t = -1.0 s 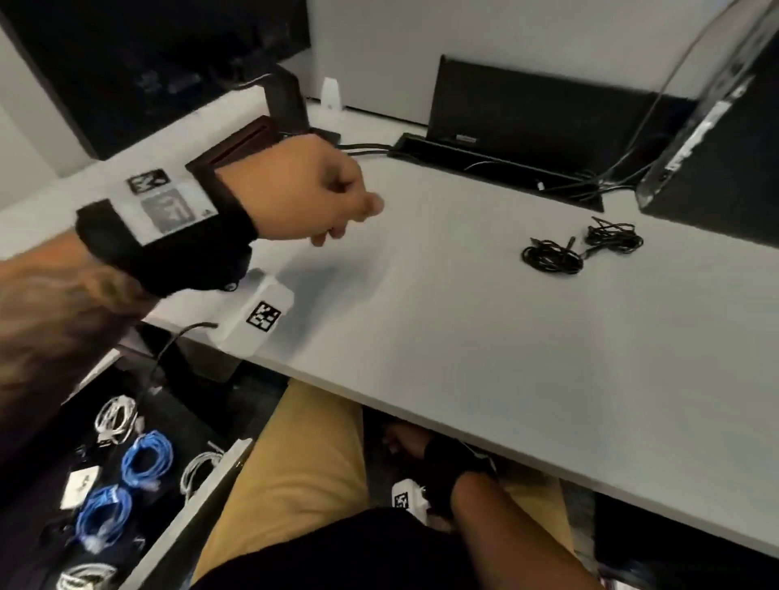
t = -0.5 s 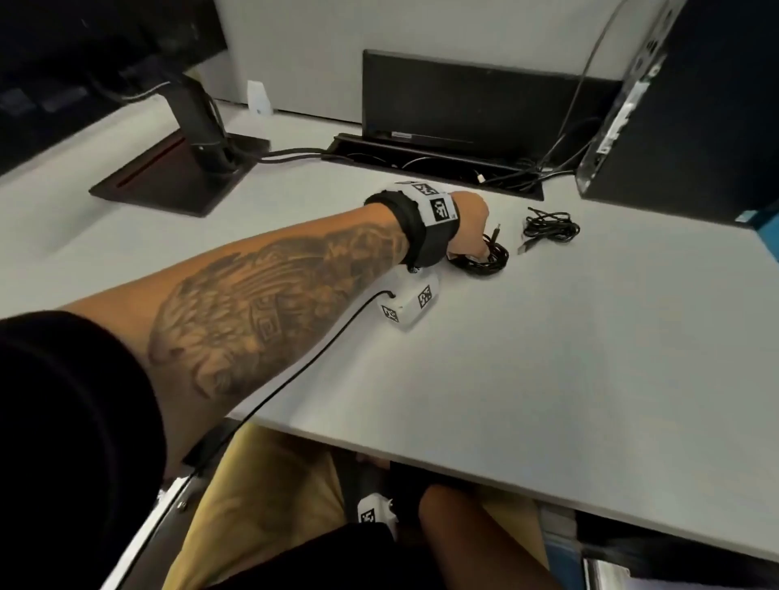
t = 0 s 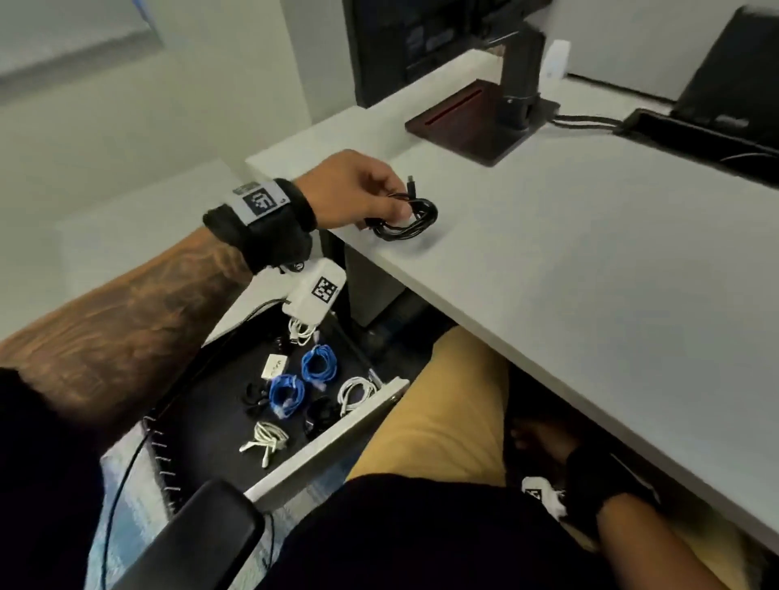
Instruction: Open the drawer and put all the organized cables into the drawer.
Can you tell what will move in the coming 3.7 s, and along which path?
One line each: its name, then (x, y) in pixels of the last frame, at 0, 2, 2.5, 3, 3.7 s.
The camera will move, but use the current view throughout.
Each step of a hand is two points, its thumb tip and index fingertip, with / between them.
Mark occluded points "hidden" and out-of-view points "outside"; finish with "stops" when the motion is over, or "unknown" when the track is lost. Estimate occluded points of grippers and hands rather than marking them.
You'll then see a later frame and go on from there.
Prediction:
bundled black USB cable: hidden outside (281, 311) hidden hidden
white drawer with black interior: (278, 416) (278, 416) (278, 416) (293, 432) (274, 342)
left hand: (411, 214)/(403, 210) outside (278, 325)/(268, 317) (358, 383)/(347, 345) (292, 305)/(304, 253)

